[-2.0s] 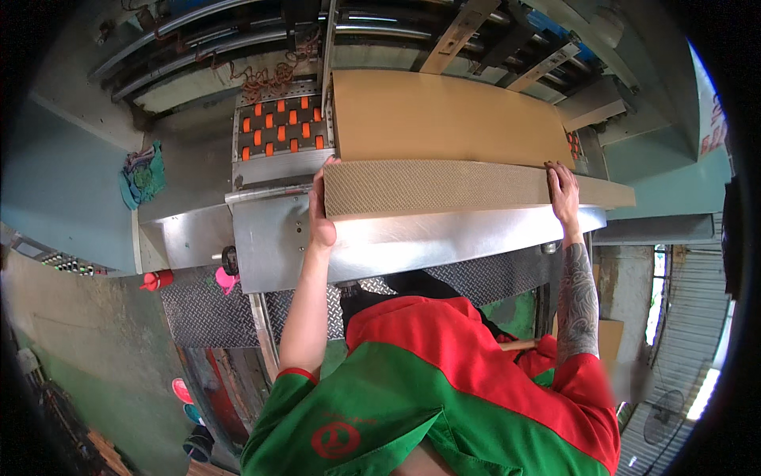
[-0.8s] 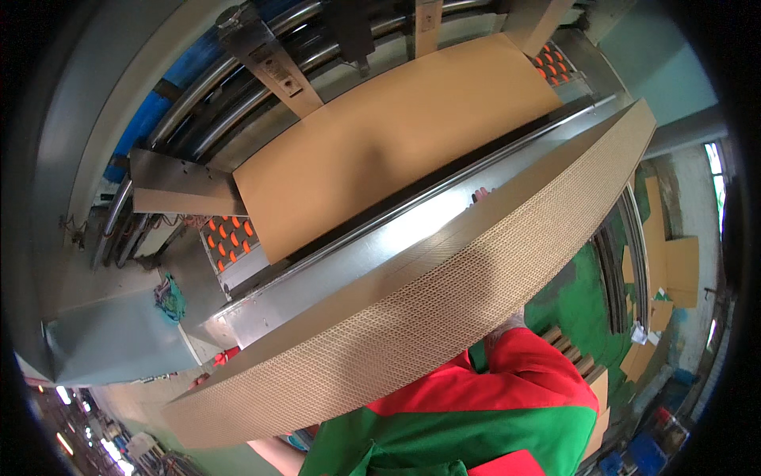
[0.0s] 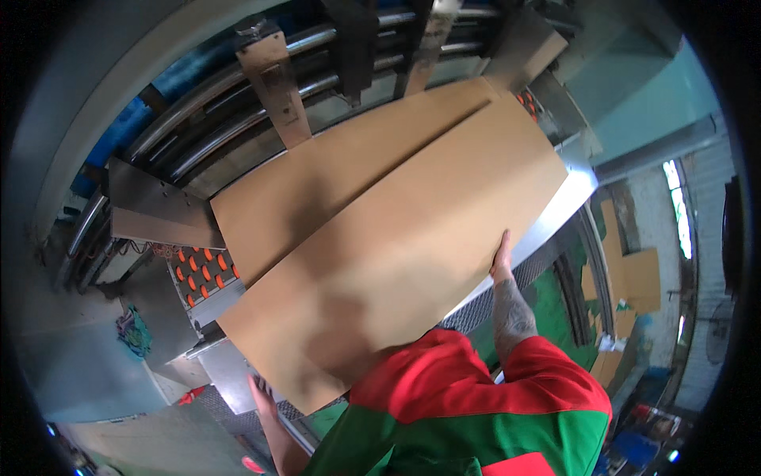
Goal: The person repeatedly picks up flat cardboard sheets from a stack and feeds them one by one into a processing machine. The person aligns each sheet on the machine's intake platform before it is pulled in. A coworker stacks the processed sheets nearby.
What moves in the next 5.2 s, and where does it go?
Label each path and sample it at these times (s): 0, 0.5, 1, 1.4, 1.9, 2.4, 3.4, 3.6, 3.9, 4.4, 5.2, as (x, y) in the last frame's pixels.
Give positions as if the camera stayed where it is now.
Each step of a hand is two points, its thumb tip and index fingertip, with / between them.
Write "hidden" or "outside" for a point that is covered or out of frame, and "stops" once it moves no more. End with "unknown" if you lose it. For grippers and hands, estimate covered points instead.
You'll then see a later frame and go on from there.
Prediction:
thick stack of cardboard sheets: (398, 244) (401, 224) (385, 187) (380, 187) (371, 171) (380, 170) (382, 171) (381, 175) (373, 179) (372, 166) (372, 166)
left hand: (248, 376)/(262, 368) (296, 386)/(301, 374) (259, 321)/(267, 318) (259, 323)/(264, 318) (237, 289)/(244, 286) (239, 289)/(252, 279) (311, 281)/(304, 288) (312, 279)/(305, 288) (311, 277)/(302, 278) (345, 329)/(334, 307) (345, 362)/(341, 338)
right hand: (510, 231)/(496, 235) (510, 213)/(494, 219) (491, 168)/(474, 180) (487, 170)/(472, 182) (466, 168)/(459, 180) (467, 171)/(457, 174) (454, 209)/(455, 201) (455, 208)/(459, 196) (453, 200)/(454, 201) (415, 316)/(421, 292) (417, 431)/(418, 426)

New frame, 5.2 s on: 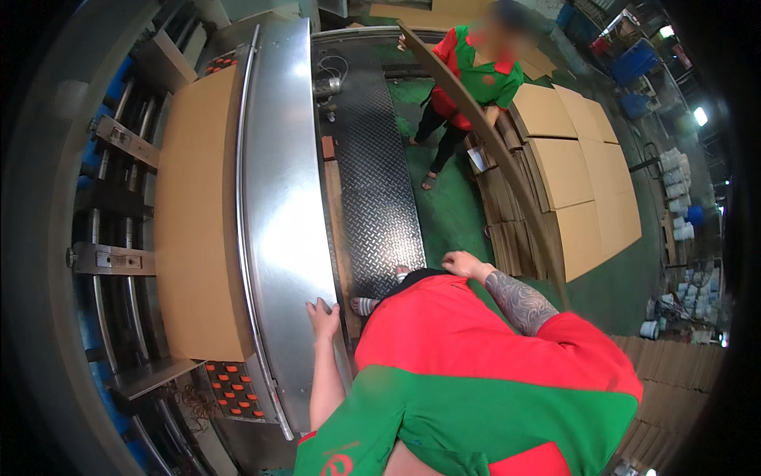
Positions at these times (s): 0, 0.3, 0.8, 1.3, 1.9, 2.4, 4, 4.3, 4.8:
thin stack of cardboard sheets: (499, 149) (499, 149) (499, 149) (322, 135) (294, 285) (318, 324) (255, 243) (240, 238) (249, 231)
left hand: (337, 305)/(317, 299) (362, 275)/(342, 267) (396, 165)/(336, 98) (263, 260)/(252, 257) (307, 417)/(300, 417) (318, 415)/(314, 420) (282, 421)/(277, 424) (266, 443)/(261, 446) (292, 398)/(298, 400)
right hand: (444, 265)/(445, 262) (472, 275)/(474, 274) (479, 258)/(479, 257) (444, 223)/(442, 214) (257, 228)/(211, 222) (336, 253)/(315, 249) (257, 169)/(248, 146) (274, 152)/(279, 163) (286, 148)/(284, 157)

